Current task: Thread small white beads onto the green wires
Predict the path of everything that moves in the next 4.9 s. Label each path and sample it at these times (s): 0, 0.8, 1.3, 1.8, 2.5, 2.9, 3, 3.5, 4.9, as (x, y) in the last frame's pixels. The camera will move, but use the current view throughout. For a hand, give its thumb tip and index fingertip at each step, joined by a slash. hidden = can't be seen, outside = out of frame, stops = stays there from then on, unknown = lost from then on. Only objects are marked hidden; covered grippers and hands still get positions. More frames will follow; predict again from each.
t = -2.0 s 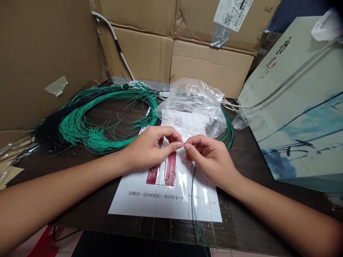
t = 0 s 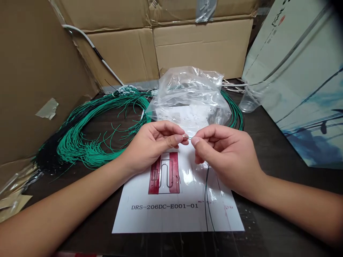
green and black wire pair strung with white beads: (207, 178) (211, 183) (211, 183) (214, 184) (210, 185) (205, 179) (206, 179) (205, 180) (203, 184)
small white bead: (186, 137) (185, 138) (186, 139) (187, 140) (191, 138) (186, 140) (187, 139) (187, 138) (192, 143)
left hand: (186, 138)/(185, 136) (188, 143)/(182, 140) (187, 144)/(182, 140) (188, 146)/(188, 143) (189, 141)/(187, 136) (188, 143)/(182, 133) (188, 144)/(184, 134) (190, 143)/(188, 142) (194, 145)/(192, 147)
right hand: (189, 140)/(195, 147) (186, 142)/(196, 149) (187, 143)/(196, 150) (190, 146)/(196, 151) (190, 144)/(194, 147) (187, 145)/(190, 146) (186, 146)/(191, 146) (187, 143)/(192, 145) (193, 148)/(204, 156)

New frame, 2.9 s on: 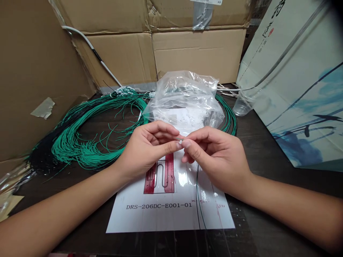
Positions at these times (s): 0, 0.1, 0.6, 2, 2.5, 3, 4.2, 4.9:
green and black wire pair strung with white beads: (197, 178) (198, 179) (198, 180) (196, 183) (190, 178) (192, 173) (188, 161) (187, 159)
left hand: (183, 145)/(177, 135) (183, 145)/(179, 136) (185, 144)/(182, 144) (188, 146)/(186, 148) (181, 141)/(179, 142) (178, 134)/(174, 141) (153, 112)/(154, 121) (140, 104)/(142, 111)
right hand: (181, 147)/(184, 147) (181, 147)/(185, 147) (182, 145)/(186, 146) (188, 149)/(197, 157) (178, 148)/(179, 144) (179, 140)/(181, 145) (181, 140)/(186, 144) (182, 141)/(186, 145)

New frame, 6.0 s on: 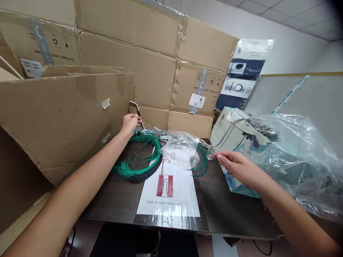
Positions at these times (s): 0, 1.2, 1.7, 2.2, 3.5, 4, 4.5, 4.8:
green and black wire pair strung with white beads: (180, 140) (160, 123) (151, 141) (157, 136) (168, 134) hidden hidden hidden
left hand: (138, 112)/(140, 116) (105, 127)/(104, 132) (64, 157)/(69, 158) (101, 138)/(103, 142) (144, 126)/(142, 127) (163, 144)/(164, 145) stops

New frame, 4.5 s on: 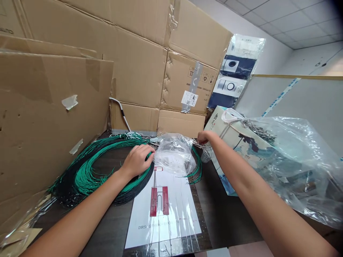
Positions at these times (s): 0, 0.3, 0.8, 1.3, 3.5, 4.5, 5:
small clear plastic cup: (206, 155) (206, 155) (206, 155) (206, 165) hidden hidden hidden
left hand: (154, 153)/(154, 155) (153, 153)/(153, 154) (156, 155)/(156, 156) (160, 159)/(160, 159) (155, 157)/(155, 158) stops
right hand: (195, 137)/(196, 135) (196, 140)/(199, 139) (194, 143)/(197, 142) (203, 173)/(201, 160) (219, 105)/(216, 104) (196, 151)/(198, 150) unknown

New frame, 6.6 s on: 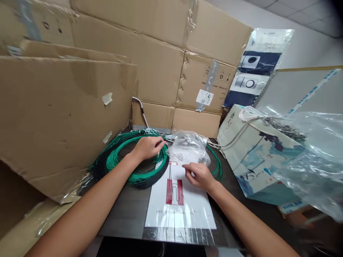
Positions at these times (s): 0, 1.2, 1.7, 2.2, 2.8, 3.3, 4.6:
bare green and black wire pair: hidden hidden hidden hidden hidden (176, 179) (188, 175)
left hand: (165, 144)/(162, 147) (158, 149)/(157, 147) (158, 148)/(159, 145) (163, 154)/(169, 149) (163, 155)/(168, 150) (164, 157)/(170, 154) (163, 157)/(170, 152)

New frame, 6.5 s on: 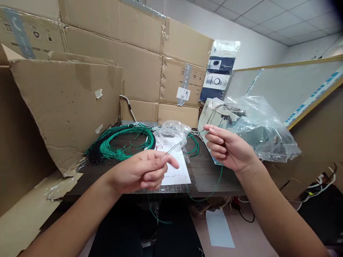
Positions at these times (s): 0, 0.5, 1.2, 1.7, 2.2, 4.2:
bare green and black wire pair: (180, 143) (192, 170) (182, 161) (177, 166) (171, 162) (171, 166)
left hand: (170, 155)/(178, 164) (165, 193)/(164, 211) (170, 140)/(172, 146) (175, 148)/(174, 149) (171, 145)/(170, 150) (172, 143)/(171, 145)
right hand: (210, 130)/(207, 128) (237, 148)/(228, 148) (174, 144)/(174, 154) (170, 152)/(171, 161) (183, 138)/(180, 138) (184, 154)/(181, 154)

